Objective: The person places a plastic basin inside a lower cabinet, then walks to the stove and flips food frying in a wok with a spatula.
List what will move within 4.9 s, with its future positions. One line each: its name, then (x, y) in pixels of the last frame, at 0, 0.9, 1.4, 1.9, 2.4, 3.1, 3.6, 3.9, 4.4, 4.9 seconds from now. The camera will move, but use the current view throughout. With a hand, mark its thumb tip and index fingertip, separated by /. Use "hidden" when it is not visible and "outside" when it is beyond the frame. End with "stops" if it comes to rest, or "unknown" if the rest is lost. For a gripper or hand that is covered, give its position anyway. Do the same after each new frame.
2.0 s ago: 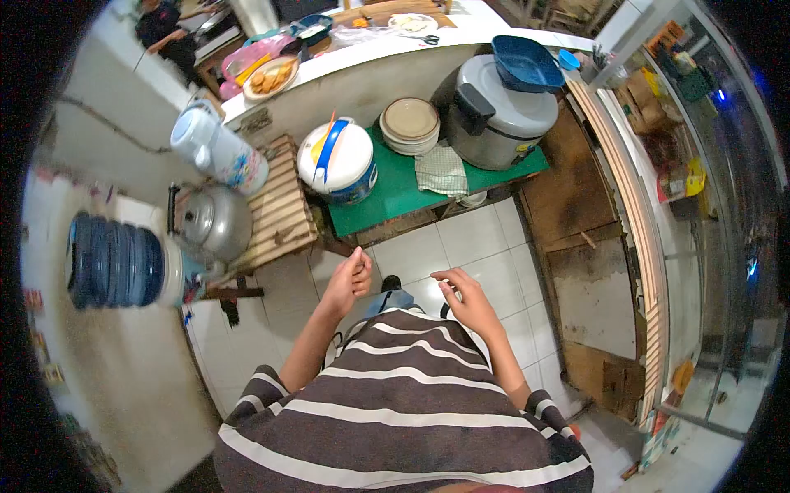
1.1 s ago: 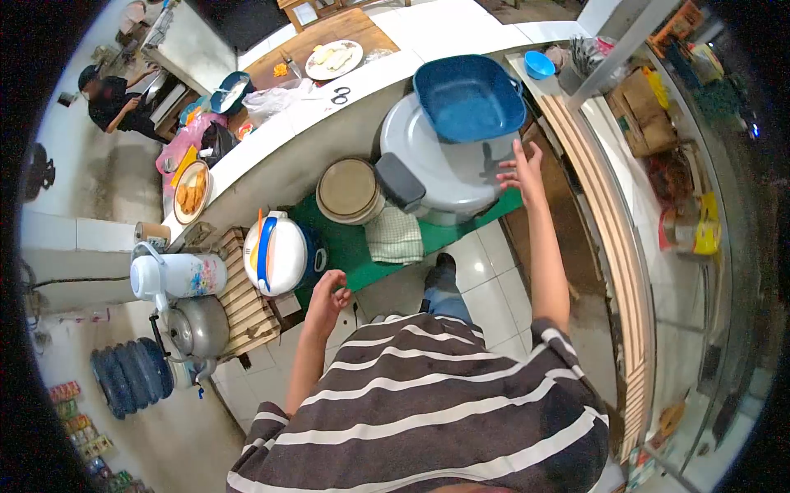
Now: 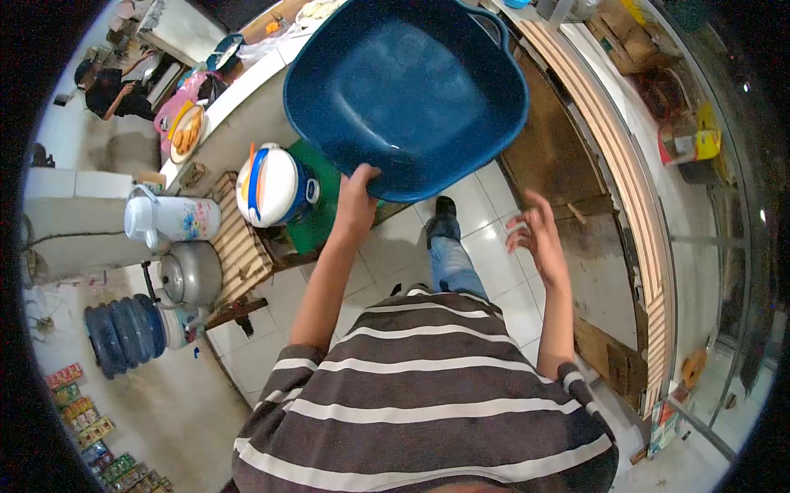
blue plastic basin: (406, 92) (452, 232) (506, 389) (552, 448) (492, 362) (353, 309) (385, 214) (402, 138) (416, 102) (404, 57)
left hand: (379, 184)/(374, 173) (435, 308)/(435, 289) (418, 342)/(423, 331) (420, 396)/(424, 388) (367, 433)/(376, 423) (274, 415)/(284, 406) (272, 345)/(283, 338) (288, 287)/(298, 280) (270, 195)/(281, 191) (257, 161)/(268, 157)
right hand: (536, 212)/(527, 197) (518, 305)/(512, 278) (484, 439)/(493, 425) (510, 485)/(522, 477) (494, 476)/(501, 459) (365, 440)/(362, 418) (401, 318)/(391, 308) (438, 204)/(430, 193) (440, 128)/(443, 117) (420, 69)/(436, 52)

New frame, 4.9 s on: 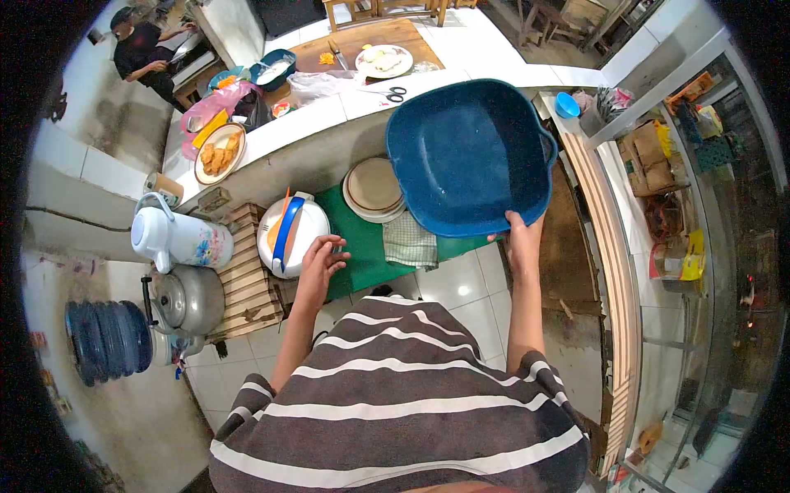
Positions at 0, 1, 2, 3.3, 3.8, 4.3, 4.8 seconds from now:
blue plastic basin: (469, 158) outside (513, 340) (341, 134) (429, 282) (441, 326) (452, 341)
left hand: (328, 243)/(338, 240) (292, 240)/(301, 238) (462, 353)/(458, 320) (320, 180)/(314, 168) (416, 335)/(393, 314) (433, 376)/(410, 357) (447, 389)/(423, 368)
right hand: (510, 211)/(523, 193) (544, 22)/outside (547, 382)/(547, 363) (527, 304)/(519, 296) (543, 337)/(540, 337) (563, 336)/(555, 335) (565, 326)/(561, 324)

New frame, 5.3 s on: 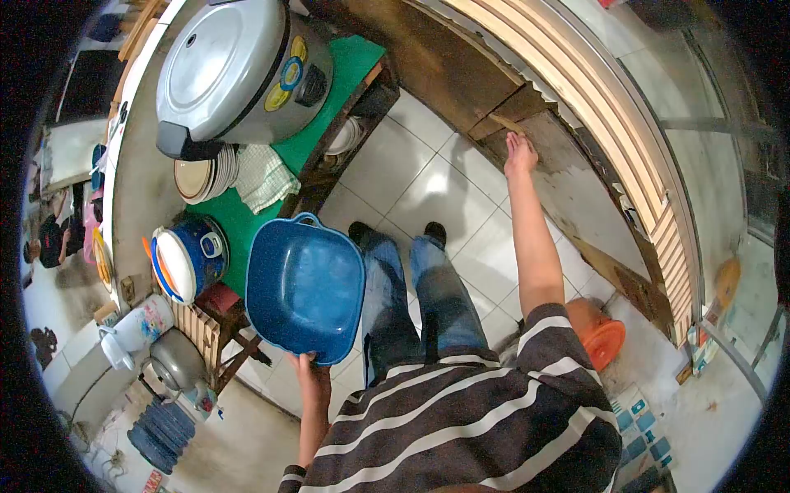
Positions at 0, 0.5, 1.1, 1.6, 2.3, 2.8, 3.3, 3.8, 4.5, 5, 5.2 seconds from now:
blue plastic basin: (305, 290) (307, 279) (316, 266) (324, 241) (426, 242) (492, 218) (472, 202) (476, 213) (527, 201) (528, 198) (523, 195)
wooden cabinet door with white panel: (584, 210) (584, 210) (565, 190) (526, 256) (565, 312) stops
left hand: (311, 353)/(295, 333) (309, 342)/(287, 321) (307, 318)/(291, 298) (288, 296)/(276, 262) (380, 276)/(371, 239) (457, 240)/(451, 212) (434, 227)/(425, 197) (442, 238)/(430, 207) (495, 202)/(494, 174) (501, 199)/(502, 173) (494, 197)/(495, 171)
right hand: (520, 134)/(518, 132) (501, 153)/(509, 148) (504, 141)/(508, 142) (461, 248)/(463, 246) (484, 356)/(486, 348) (473, 340)/(486, 334) (427, 330)/(429, 325) (417, 318)/(416, 328) (527, 239)/(527, 235) (592, 209)/(588, 204) (599, 186)/(595, 180)

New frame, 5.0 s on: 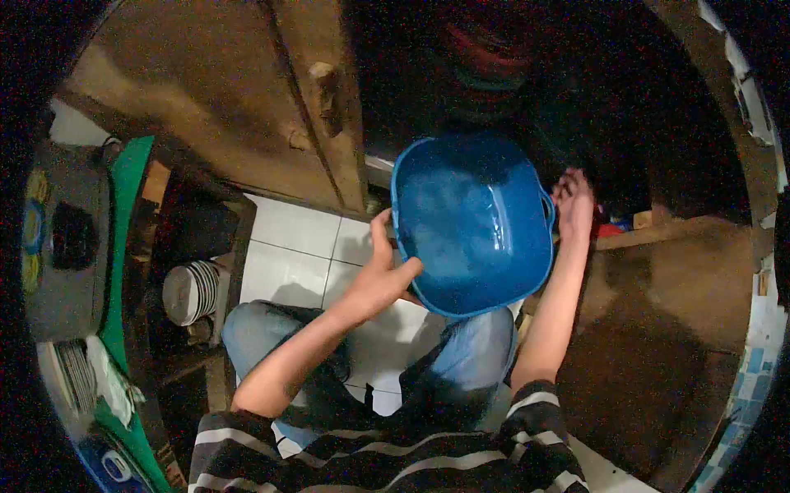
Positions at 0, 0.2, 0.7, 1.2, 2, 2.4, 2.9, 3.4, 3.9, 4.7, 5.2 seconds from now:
blue plastic basin: (472, 224) (460, 226) (457, 208) (452, 206) (456, 229) (443, 207) (439, 192) (518, 176) (551, 146) hidden hidden
wooden cabinet door with white panel: (660, 351) (660, 351) (660, 351) (660, 351) (660, 351) (660, 351) (660, 351) (660, 351) (660, 351) (660, 351) (650, 375)
left hand: (420, 261)/(394, 211) (407, 266)/(383, 218) (400, 255)/(374, 199) (398, 255)/(364, 201) (398, 270)/(372, 220) (382, 251)/(365, 206) (379, 239)/(353, 193) (373, 217)/(347, 186) (393, 228)/(367, 194) (225, 259)/(248, 271) unknown
right hand: (580, 173)/(568, 172) (564, 131)/(552, 129) (559, 50)/(562, 44) (605, 52)/(608, 41) (560, 16)/(569, 7) (557, 23)/(565, 13) (569, 135)/(566, 129) (554, 219)/(554, 205) (573, 161)/(565, 152) (362, 330)/(368, 295) unknown

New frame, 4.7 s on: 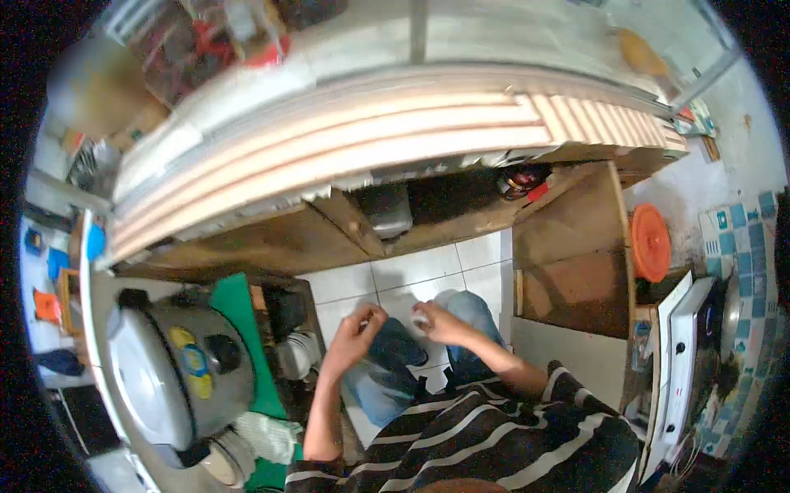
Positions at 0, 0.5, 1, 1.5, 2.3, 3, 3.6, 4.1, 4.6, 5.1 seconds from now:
wooden cabinet door with white panel: (574, 283) (584, 294) (538, 289) (488, 224) (464, 212) (461, 210) (459, 209) (459, 212) (558, 219) (558, 219)
left hand: (379, 317)/(382, 317) (460, 429)/(462, 419) (382, 478)/(394, 468) (240, 414)/(252, 409) (285, 323)/(302, 320) (369, 237)/(362, 225) (363, 240)/(371, 236) (367, 228)/(371, 231) (346, 311)/(351, 310) (482, 415)/(482, 406)
right hand: (418, 322)/(415, 308) (649, 361)/(658, 342) (549, 365)/(563, 347) (436, 243)/(460, 241) (403, 195)/(409, 195) (375, 201)/(419, 201) (391, 218)/(412, 194) (399, 221)/(412, 194) (426, 318)/(419, 299) (528, 465)/(524, 464)

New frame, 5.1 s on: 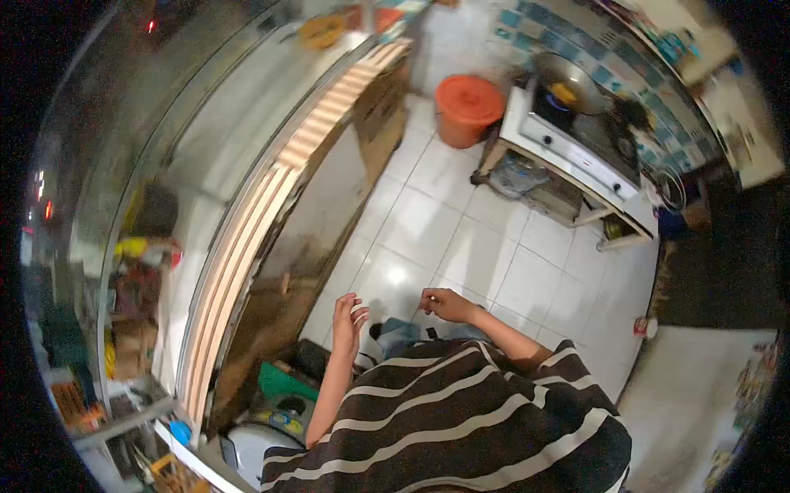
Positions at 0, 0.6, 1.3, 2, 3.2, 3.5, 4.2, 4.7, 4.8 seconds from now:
metal spatula with wooden handle: hidden (662, 192) (662, 192) (664, 189) (667, 145) (633, 110) (602, 87) stops
left hand: (350, 297)/(355, 295) (612, 253)/(603, 271) (648, 188)/(653, 186) (661, 199)/(664, 196) (655, 191)/(656, 187) (625, 164)/(627, 158) (594, 149)/(593, 141) (592, 130)/(592, 123) (590, 126)/(590, 119)
right hand: (425, 302)/(426, 304) (632, 304)/(627, 305) (671, 224)/(667, 223) (659, 184)/(666, 189) (672, 168)/(669, 159) (645, 131)/(640, 123) (609, 100)/(603, 92) stops

